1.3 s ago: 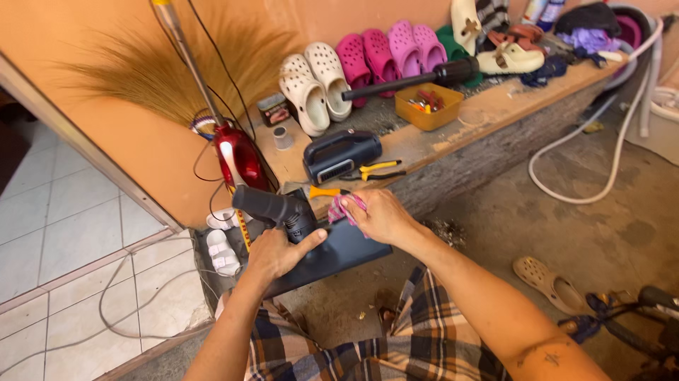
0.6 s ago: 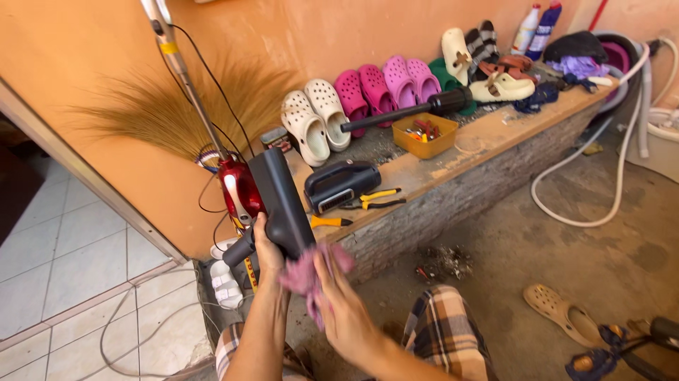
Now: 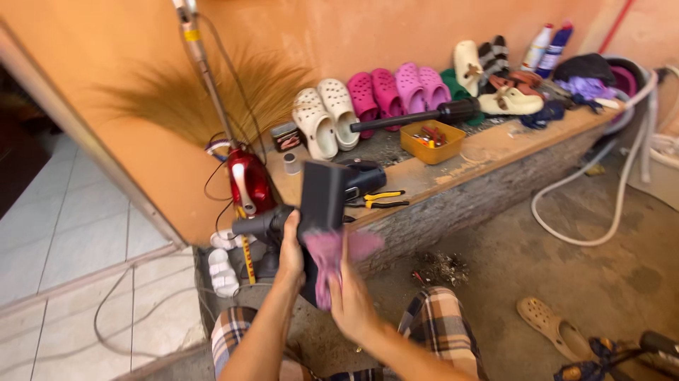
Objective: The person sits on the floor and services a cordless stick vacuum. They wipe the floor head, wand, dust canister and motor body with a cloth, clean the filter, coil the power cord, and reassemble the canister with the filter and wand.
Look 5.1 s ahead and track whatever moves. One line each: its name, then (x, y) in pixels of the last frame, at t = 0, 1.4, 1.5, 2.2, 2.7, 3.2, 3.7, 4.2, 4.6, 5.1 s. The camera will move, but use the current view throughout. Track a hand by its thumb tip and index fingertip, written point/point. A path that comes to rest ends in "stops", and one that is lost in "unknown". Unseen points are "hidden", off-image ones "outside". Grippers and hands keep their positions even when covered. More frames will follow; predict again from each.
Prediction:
dark vacuum floor head: (318, 217) (290, 350) (295, 354) (290, 347) (288, 354) (278, 354) (293, 347) (303, 338) (285, 320) (276, 300)
pink striped cloth: (333, 257) (296, 265) (287, 274) (311, 238) (302, 284) (298, 272) (281, 262) (291, 276) (304, 264) (352, 255)
left hand: (292, 212)/(319, 213) (308, 305)/(284, 283) (306, 311)/(281, 291) (304, 299)/(283, 285) (305, 310)/(285, 296) (294, 306)/(282, 291) (306, 297)/(282, 286) (313, 317)/(303, 282) (307, 300)/(289, 265) (293, 286)/(270, 251)
right hand: (333, 277)/(347, 243) (289, 271)/(296, 245) (291, 276)/(297, 246) (318, 238)/(312, 225) (298, 283)/(318, 277) (294, 281)/(300, 267) (277, 259)/(297, 252) (302, 293)/(283, 258) (305, 263)/(303, 271) (353, 237)/(341, 238)

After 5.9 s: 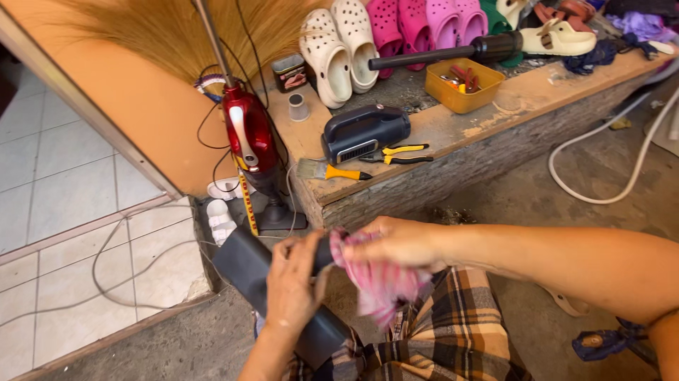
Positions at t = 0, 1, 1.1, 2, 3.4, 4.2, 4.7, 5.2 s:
dark vacuum floor head: (278, 291) (297, 316) (299, 321) (309, 317) (333, 309) (309, 319) (301, 288) (373, 184)
pink striped cloth: (380, 277) (422, 233) (415, 246) (372, 253) (299, 176) (322, 221) (388, 223) (400, 247)
left hand: (333, 264)/(318, 226) (329, 279)/(318, 247) (328, 276)/(315, 245) (345, 276)/(332, 243) (288, 226)/(317, 221) (260, 208)/(297, 214) (228, 207)/(273, 206) (293, 143)/(306, 147)
right hand: (361, 273)/(364, 275) (414, 198)/(379, 221) (411, 205)/(380, 227) (354, 246)/(347, 233) (296, 219)/(308, 173) (325, 257)/(334, 202) (397, 235)/(384, 221) (390, 218)/(389, 210)

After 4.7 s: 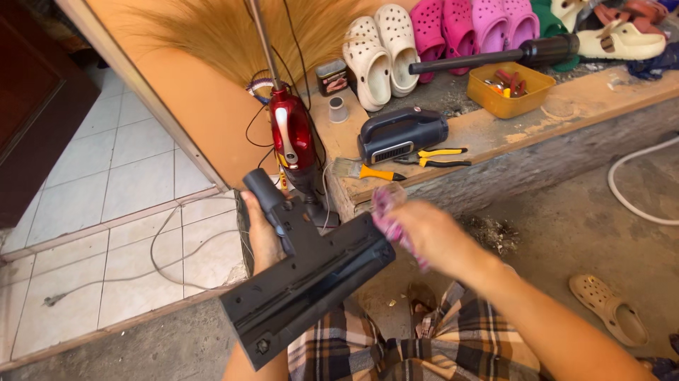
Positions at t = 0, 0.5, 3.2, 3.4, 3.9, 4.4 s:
dark vacuum floor head: (308, 275) (381, 180) (348, 131) stops
pink striped cloth: (393, 217) (406, 242) (369, 223) (375, 212) (375, 191) (364, 198)
white pleated cone filter: (337, 109) (337, 109) (337, 109) (337, 109) (322, 114) (265, 126)
left hand: (242, 196)/(284, 197) (306, 139)/(320, 143) (318, 105)/(316, 101) (327, 124)/(327, 123) (327, 125)/(314, 105) (274, 145)/(275, 120)
right hand: (401, 229)/(388, 215) (396, 213)/(397, 205) (372, 215)/(365, 217) (384, 200)/(369, 199) (392, 187)/(381, 179) (381, 189)/(364, 184)

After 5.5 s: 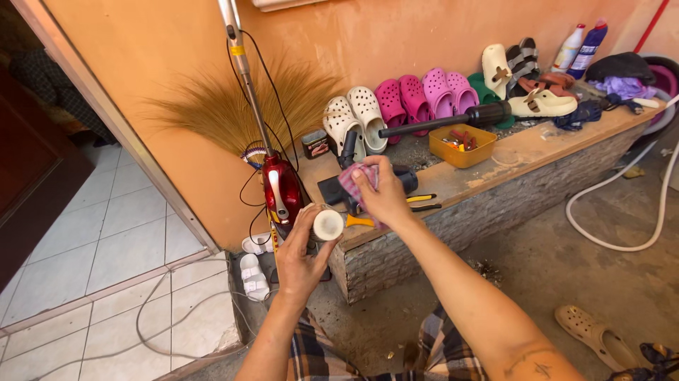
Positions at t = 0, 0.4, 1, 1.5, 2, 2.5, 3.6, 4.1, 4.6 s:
pink striped cloth: (359, 185) (348, 224) (352, 215) (348, 210) (408, 219) (359, 253) (398, 244) (375, 238) (374, 233)
white pleated cone filter: (327, 226) (331, 229) (338, 225) (342, 230) (341, 233) (338, 238) (322, 231) (338, 229) (340, 226)
left hand: (334, 237)/(315, 210) (343, 236)/(326, 206) (345, 235)/(331, 207) (348, 240)/(333, 209) (351, 245)/(329, 214) (341, 242)/(327, 217) (293, 214)/(316, 204) (297, 213)/(333, 205) (301, 207)/(337, 209)
right hand: (351, 173)/(364, 163) (336, 223)/(336, 208) (343, 231)/(344, 222) (342, 222)/(347, 214) (391, 189)/(398, 181) (360, 249)/(352, 241) (378, 224)/(376, 210) (356, 237)/(363, 216) (362, 240)/(361, 224)

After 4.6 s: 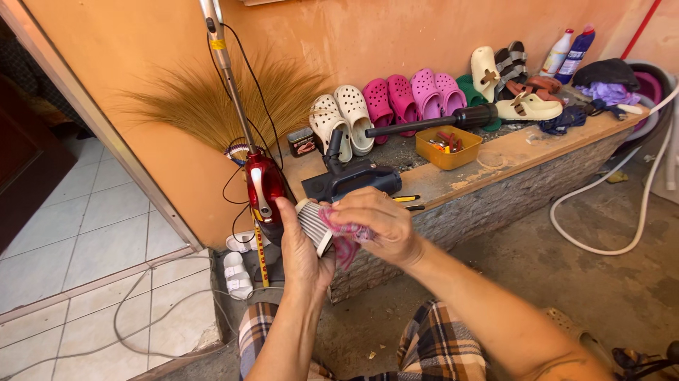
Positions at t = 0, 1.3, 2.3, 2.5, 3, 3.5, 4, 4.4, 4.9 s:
pink striped cloth: (345, 233) (384, 239) (352, 266) (376, 260) (356, 257) (360, 259) (405, 232) (389, 256) (386, 265)
white pleated cone filter: (315, 225) (318, 239) (330, 267) (347, 260) (338, 263) (341, 266) (312, 238) (306, 174) (316, 174)
left hand: (277, 206)/(314, 209) (285, 229)/(319, 222) (356, 272)/(340, 243) (361, 273)/(342, 240) (354, 269)/(337, 236) (357, 273)/(338, 238) (328, 246)/(308, 231) (312, 184)/(297, 167) (320, 191)/(311, 164)
right hand: (334, 240)/(332, 224) (389, 211)/(387, 199) (342, 252)/(330, 241) (352, 237)/(345, 222) (359, 253)/(336, 245) (352, 263)/(341, 238) (414, 211)/(411, 199) (400, 234)/(397, 227) (397, 248)/(393, 243)

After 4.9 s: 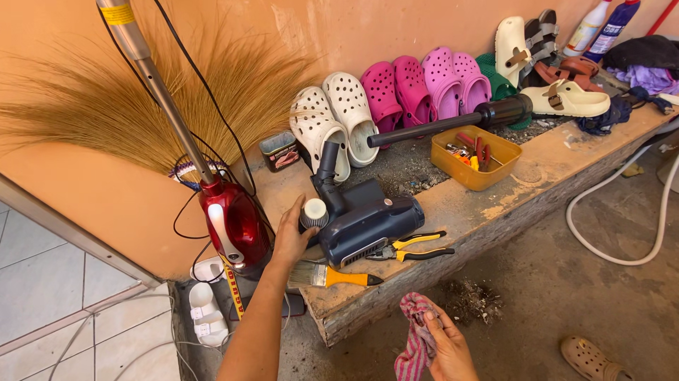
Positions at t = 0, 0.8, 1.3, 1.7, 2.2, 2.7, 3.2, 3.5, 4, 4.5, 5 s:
pink striped cloth: (417, 337) (460, 325) (427, 262) (298, 135) (409, 145) (509, 280) (507, 276) (514, 282) (412, 290) (405, 340) (388, 370)
dark blue vacuum motor body: (371, 230) (371, 230) (371, 230) (371, 230) (371, 230) (371, 230) (381, 226) (353, 235) (319, 331) outside outside
left hand: (319, 232)/(303, 194) (318, 206)/(303, 176) (323, 234)/(299, 209) (277, 249)/(263, 236) (279, 252)/(272, 242) (387, 220)/(369, 187) (400, 215)/(368, 203) (372, 226)/(339, 209) (315, 330)/(276, 330) outside outside
right hand: (431, 313)/(422, 301) (504, 304)/(465, 283) (435, 251)/(423, 233) (300, 121)/(301, 94) (431, 127)/(429, 110) (535, 269)/(509, 250) (536, 264)/(502, 249) (546, 266)/(510, 247) (422, 276)/(417, 253) (387, 359)/(392, 318) outside/(381, 314)

